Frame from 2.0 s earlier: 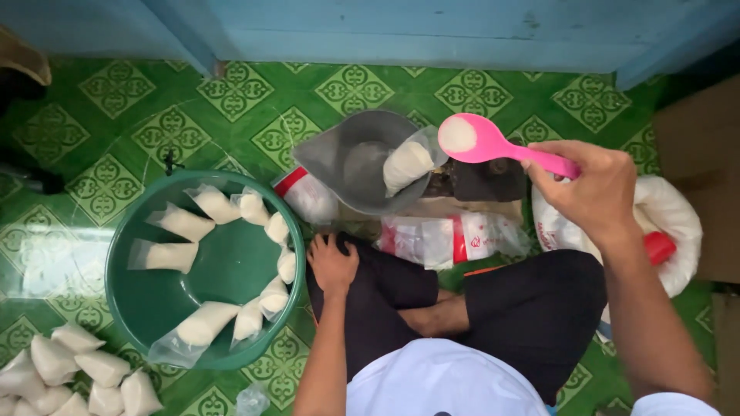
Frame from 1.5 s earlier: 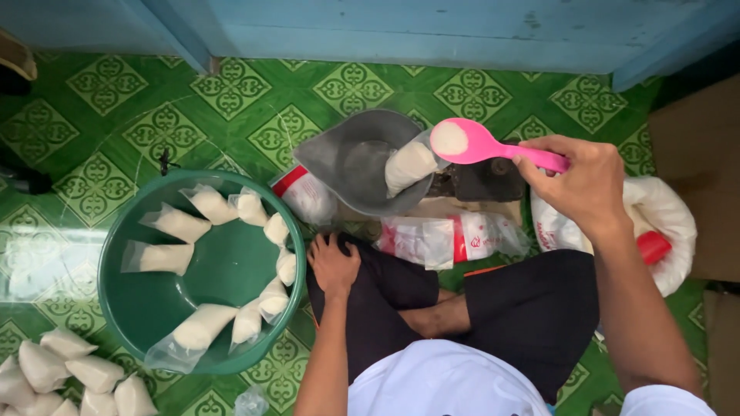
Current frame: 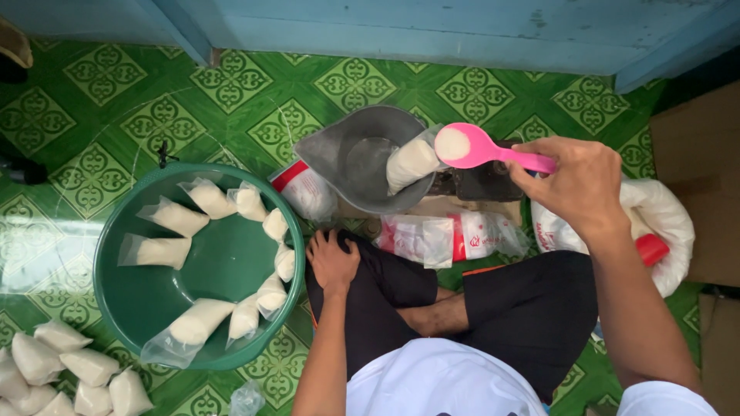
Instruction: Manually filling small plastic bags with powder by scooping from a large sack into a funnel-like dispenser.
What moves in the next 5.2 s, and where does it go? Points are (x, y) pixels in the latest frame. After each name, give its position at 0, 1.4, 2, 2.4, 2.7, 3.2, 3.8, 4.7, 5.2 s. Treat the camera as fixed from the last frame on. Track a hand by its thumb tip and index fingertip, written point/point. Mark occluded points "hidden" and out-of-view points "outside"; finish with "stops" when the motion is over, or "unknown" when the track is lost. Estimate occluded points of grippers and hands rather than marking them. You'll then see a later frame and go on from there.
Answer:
pink plastic scoop: (487, 150) (490, 149) (503, 146) (491, 153) (485, 152) (485, 151) (500, 159) (506, 159) (506, 161)
right hand: (509, 161)/(523, 147) (516, 160)/(528, 146) (537, 157)/(543, 146) (516, 163)/(527, 150) (508, 161)/(523, 146) (512, 159)/(524, 146) (533, 171)/(536, 161) stops

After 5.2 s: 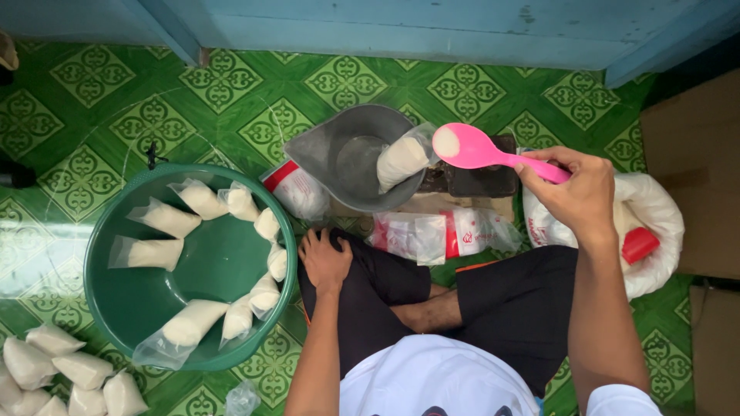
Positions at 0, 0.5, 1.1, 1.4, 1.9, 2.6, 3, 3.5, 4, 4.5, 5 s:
pink plastic scoop: (491, 155) (490, 156) (491, 155) (525, 160) (624, 223) (650, 261) (620, 239) (619, 246) stops
small clear bag of white powder: (404, 159) (404, 159) (404, 159) (404, 159) (404, 159) (404, 159) (404, 159) (404, 159) (404, 159) (410, 138) (410, 142)
left hand: (339, 241)/(328, 232) (339, 240)/(328, 232) (339, 241)/(329, 233) (340, 241)/(328, 235) (340, 242)/(326, 231) (338, 244)/(321, 229) (339, 244)/(323, 230) (357, 248)/(347, 235) (397, 168)/(382, 146) (412, 141)/(395, 111) (402, 142)/(394, 109)
right hand: (521, 165)/(525, 158) (520, 166)/(524, 158) (521, 166)/(525, 159) (554, 175)/(558, 166) (640, 247)/(645, 242) (648, 278)/(642, 267) (615, 240)/(613, 242) (599, 228)/(657, 223) (471, 147)/(482, 125) (424, 136)/(429, 118) (430, 129)/(426, 123)

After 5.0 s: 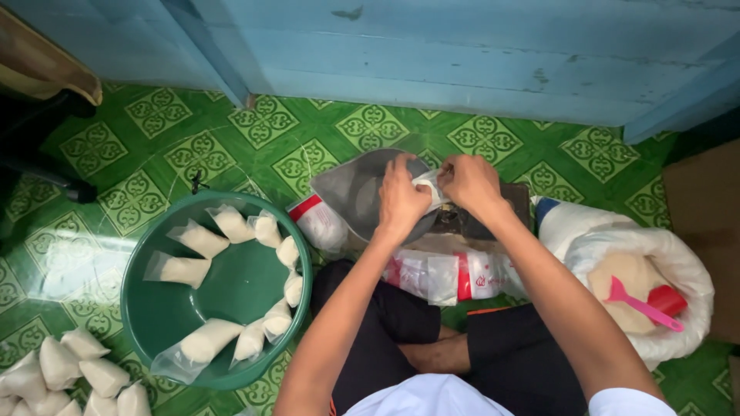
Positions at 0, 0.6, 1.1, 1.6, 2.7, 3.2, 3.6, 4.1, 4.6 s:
small clear bag of white powder: (428, 188) (427, 190) (415, 205) (410, 249) (408, 282) (416, 308) (409, 316) (349, 336) (253, 400)
left hand: (419, 188)/(414, 159) (414, 191)/(411, 161) (391, 196)/(395, 160) (367, 265)/(325, 190) (450, 343)/(398, 280) (447, 352)/(393, 311) (432, 355)/(384, 318) (372, 365)/(324, 345) (280, 413)/(238, 381)
right hand: (446, 178)/(443, 172) (445, 174)/(447, 177) (436, 191)/(439, 189) (433, 225)/(438, 218) (479, 289)/(428, 265) (471, 293)/(427, 271) (449, 290)/(409, 274) (404, 299)/(367, 294) (262, 386)/(245, 405)

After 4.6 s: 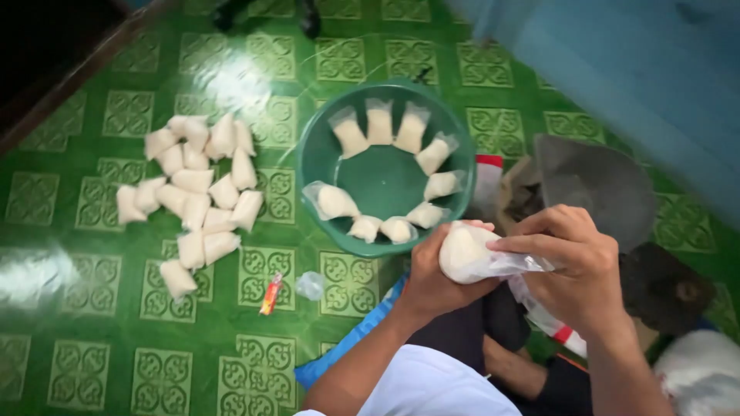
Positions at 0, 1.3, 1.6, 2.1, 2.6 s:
small clear bag of white powder: (474, 252) (334, 148) (329, 162) (317, 160) (336, 173)
left hand: (504, 276)/(480, 227) (376, 265)/(357, 255) (380, 267)/(363, 256) (392, 272)/(367, 260) (396, 274)/(368, 261)
right hand: (507, 244)/(496, 246) (343, 140)/(342, 147) (333, 150)/(329, 156) (311, 147)/(311, 151) (355, 156)/(360, 158)

